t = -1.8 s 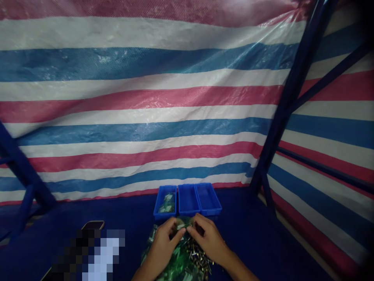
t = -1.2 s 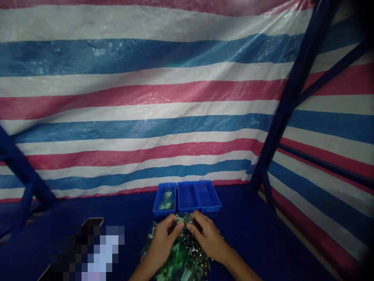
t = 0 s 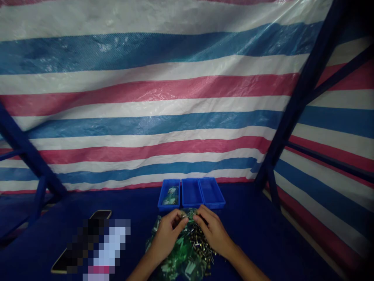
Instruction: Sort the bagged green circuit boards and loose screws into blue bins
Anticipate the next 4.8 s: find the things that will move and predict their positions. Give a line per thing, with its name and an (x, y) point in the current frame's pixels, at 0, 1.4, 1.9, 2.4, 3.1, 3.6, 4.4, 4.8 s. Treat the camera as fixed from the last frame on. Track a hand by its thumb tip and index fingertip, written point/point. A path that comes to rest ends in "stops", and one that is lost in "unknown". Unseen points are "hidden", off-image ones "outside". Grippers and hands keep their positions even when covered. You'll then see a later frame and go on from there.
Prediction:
left hand: (187, 219)/(185, 225) (185, 217)/(184, 209) (184, 218)/(180, 218) (182, 218)/(189, 209) (184, 219)/(188, 211) (185, 215)/(186, 217) stops
right hand: (196, 216)/(197, 224) (197, 216)/(195, 216) (197, 215)/(199, 206) (200, 214)/(194, 209) (201, 214)/(193, 207) (196, 216)/(194, 217) (197, 214)/(195, 217) (198, 214)/(201, 210)

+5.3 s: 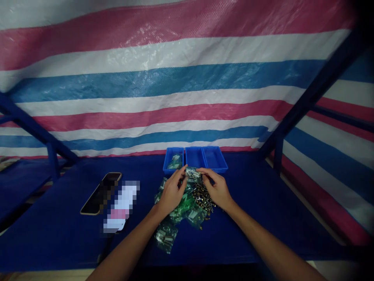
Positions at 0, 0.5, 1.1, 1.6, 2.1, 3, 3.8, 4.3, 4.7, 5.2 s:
bagged green circuit board: (193, 175) (194, 178) (195, 174) (190, 171) (174, 157) stops
left hand: (187, 178)/(188, 165) (189, 178)/(189, 181) (191, 182)/(192, 176) (186, 177)/(189, 170) (171, 158)/(172, 154) (180, 163)/(179, 157) (181, 170)/(185, 170) (183, 174)/(185, 173) (187, 181)/(183, 178) (189, 175)/(187, 174)
right hand: (203, 175)/(197, 171) (199, 178)/(197, 178) (201, 175)/(201, 182) (200, 175)/(197, 181) (199, 176)/(196, 179) (199, 176)/(195, 179) (191, 192)/(185, 180) (192, 187)/(189, 176) (193, 186)/(190, 179) (195, 179)/(194, 180)

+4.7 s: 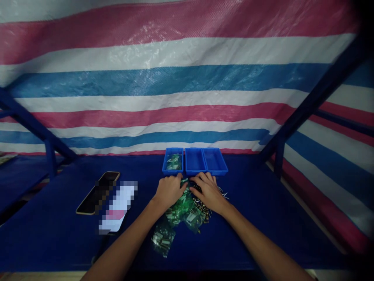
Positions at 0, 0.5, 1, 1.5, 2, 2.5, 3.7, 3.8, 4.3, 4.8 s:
bagged green circuit board: (185, 184) (189, 182) (194, 172) (195, 172) (193, 170) (193, 172) (196, 175) (196, 175) (195, 176) (197, 172)
left hand: (186, 182)/(182, 179) (188, 176)/(186, 176) (193, 175)/(190, 180) (193, 174)/(189, 181) (190, 173)/(188, 179) (188, 173)/(189, 174) (191, 176)/(193, 173) (192, 176)/(193, 171) (190, 176)/(191, 172) (189, 176)/(195, 170)
right hand: (191, 187)/(189, 180) (194, 181)/(193, 182) (200, 175)/(201, 172) (200, 175)/(205, 172) (206, 174)/(202, 171) (204, 177)/(199, 174) (203, 176)/(202, 178) (203, 176)/(202, 179) (202, 176)/(203, 182) (204, 174)/(201, 177)

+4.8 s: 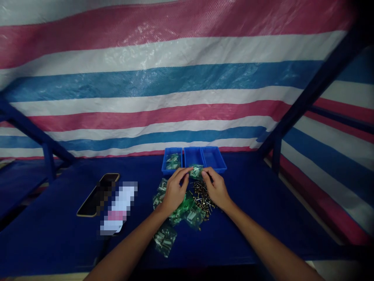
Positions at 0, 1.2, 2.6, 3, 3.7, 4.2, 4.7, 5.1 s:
left hand: (189, 175)/(195, 169) (190, 175)/(191, 168) (194, 180)/(195, 170) (190, 176)/(193, 169) (192, 176)/(192, 170) (191, 178)/(194, 174) (190, 175)/(190, 177) (195, 180)/(194, 170)
right hand: (203, 173)/(200, 176) (198, 176)/(201, 166) (202, 171)/(203, 164) (203, 172)/(199, 168) (201, 172)/(202, 179) (203, 170)/(204, 177) (199, 174)/(200, 174) (200, 173)/(203, 171)

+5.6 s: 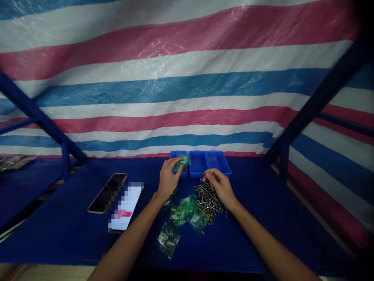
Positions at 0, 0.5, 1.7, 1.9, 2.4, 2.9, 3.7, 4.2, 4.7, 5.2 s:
bagged green circuit board: (188, 205) (188, 205) (188, 205) (188, 205) (188, 205) (188, 205) (191, 204) (198, 190) (200, 180) (200, 177)
left hand: (181, 165)/(183, 159) (176, 161)/(179, 155) (184, 165)/(183, 160) (184, 165)/(181, 160) (184, 165)/(177, 157) (184, 166)/(183, 159) (187, 172)/(191, 174) (193, 176)/(193, 180) (197, 182)/(199, 176) (199, 178)/(195, 182)
right hand: (207, 172)/(205, 174) (204, 175)/(203, 177) (202, 178)/(200, 181) (202, 179)/(200, 182) (203, 179)/(201, 183) (204, 180)/(201, 182) (191, 218)/(185, 197) (195, 192)/(196, 186) (202, 179)/(203, 182) (201, 180)/(202, 179)

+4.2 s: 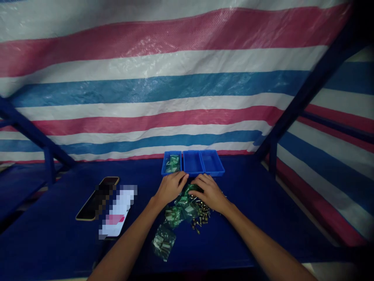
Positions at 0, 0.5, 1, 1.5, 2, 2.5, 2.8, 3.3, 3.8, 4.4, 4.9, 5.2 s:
bagged green circuit board: (192, 190) (195, 180) (194, 177) (196, 179) (195, 175) stops
left hand: (187, 176)/(187, 180) (192, 182)/(193, 175) (194, 178)/(190, 182) (194, 176)/(190, 184) (194, 178)/(193, 180) (194, 178)/(193, 180) (194, 177)/(192, 181) (193, 174)/(191, 180) (194, 176)/(191, 179) (194, 176)/(193, 177) (193, 175)/(189, 182) (193, 175)/(189, 182)
right hand: (190, 193)/(191, 187) (197, 179)/(197, 182) (196, 179)/(196, 178) (199, 175)/(200, 181) stops

